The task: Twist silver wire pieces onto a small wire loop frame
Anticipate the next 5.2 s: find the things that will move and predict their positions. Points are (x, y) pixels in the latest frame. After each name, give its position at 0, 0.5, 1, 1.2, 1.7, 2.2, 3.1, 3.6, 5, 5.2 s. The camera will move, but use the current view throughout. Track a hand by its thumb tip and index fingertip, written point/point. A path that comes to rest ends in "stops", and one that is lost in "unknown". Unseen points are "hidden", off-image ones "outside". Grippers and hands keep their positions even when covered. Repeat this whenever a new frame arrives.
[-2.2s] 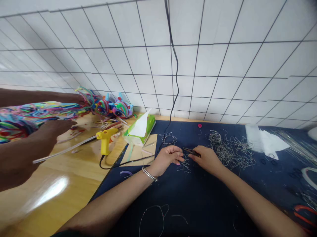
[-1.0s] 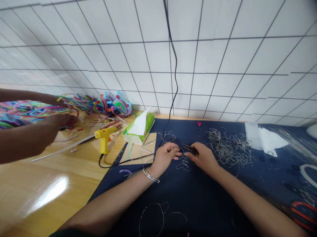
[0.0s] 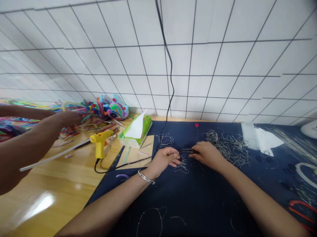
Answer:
small dark pliers: (191, 151) (189, 154) (189, 156) (189, 156) (189, 156) (188, 155) (186, 155) (187, 154) (186, 156) (186, 157)
small silver wire loop frame: (181, 157) (181, 159) (181, 160) (181, 160) (179, 158) (179, 159) (178, 159) (178, 159) (177, 161) (176, 162)
right hand: (191, 156)/(194, 153) (190, 158)/(194, 157) (188, 160)/(193, 160) (188, 161)/(194, 162) (188, 160)/(194, 162) (187, 160)/(193, 162) (186, 159)/(192, 159) (187, 159)/(192, 158) (186, 160)/(191, 159) (186, 161)/(191, 160)

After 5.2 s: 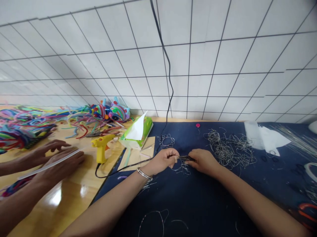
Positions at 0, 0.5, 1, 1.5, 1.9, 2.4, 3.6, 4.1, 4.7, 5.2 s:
small dark pliers: (187, 158) (187, 158) (187, 156) (186, 155) (186, 155) (186, 156) (187, 155) (205, 160) (201, 165) (195, 155)
left hand: (178, 158)/(179, 159) (178, 158)/(177, 160) (179, 156)/(178, 157) (177, 155)/(177, 156) (177, 156)/(177, 157) (178, 155)/(178, 157) (178, 155)/(178, 157) (176, 152)/(175, 154) stops
right hand: (187, 163)/(192, 161) (187, 163)/(192, 161) (188, 159)/(193, 159) (187, 158)/(192, 159) (186, 159)/(192, 159) (186, 160)/(192, 162) (187, 159)/(192, 159) (210, 164)/(212, 162) (209, 164)/(210, 168) (192, 162)/(200, 164)

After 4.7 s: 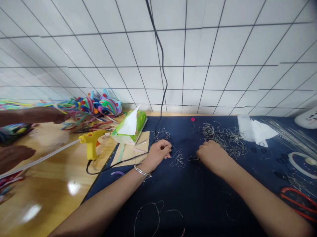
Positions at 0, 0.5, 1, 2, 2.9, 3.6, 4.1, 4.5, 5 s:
small dark pliers: (196, 158) (190, 149) (185, 152) (185, 147) stops
left hand: (171, 146)/(171, 148) (172, 147)/(173, 148) (176, 152)/(176, 153) (173, 152)/(174, 151) (173, 151)/(174, 147) stops
right hand: (203, 156)/(204, 160) (186, 155)/(195, 157) (184, 158)/(192, 159) (188, 149)/(192, 150) (188, 148)/(192, 149) (187, 149)/(192, 150) (188, 149)/(192, 150) stops

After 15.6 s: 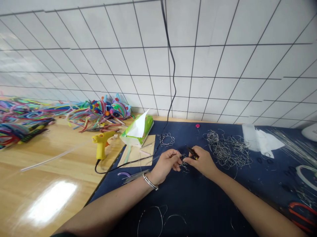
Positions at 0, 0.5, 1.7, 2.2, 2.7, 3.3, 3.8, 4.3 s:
small silver wire loop frame: (181, 160) (182, 159) (183, 161) (184, 162) (185, 164) (185, 164) (186, 167) (185, 169)
left hand: (180, 155)/(181, 157) (180, 154)/(181, 157) (181, 155)/(182, 157) (181, 155)/(182, 158) (182, 156)/(183, 159) (182, 156)/(183, 159) (185, 161)/(185, 160) (185, 161)/(184, 163)

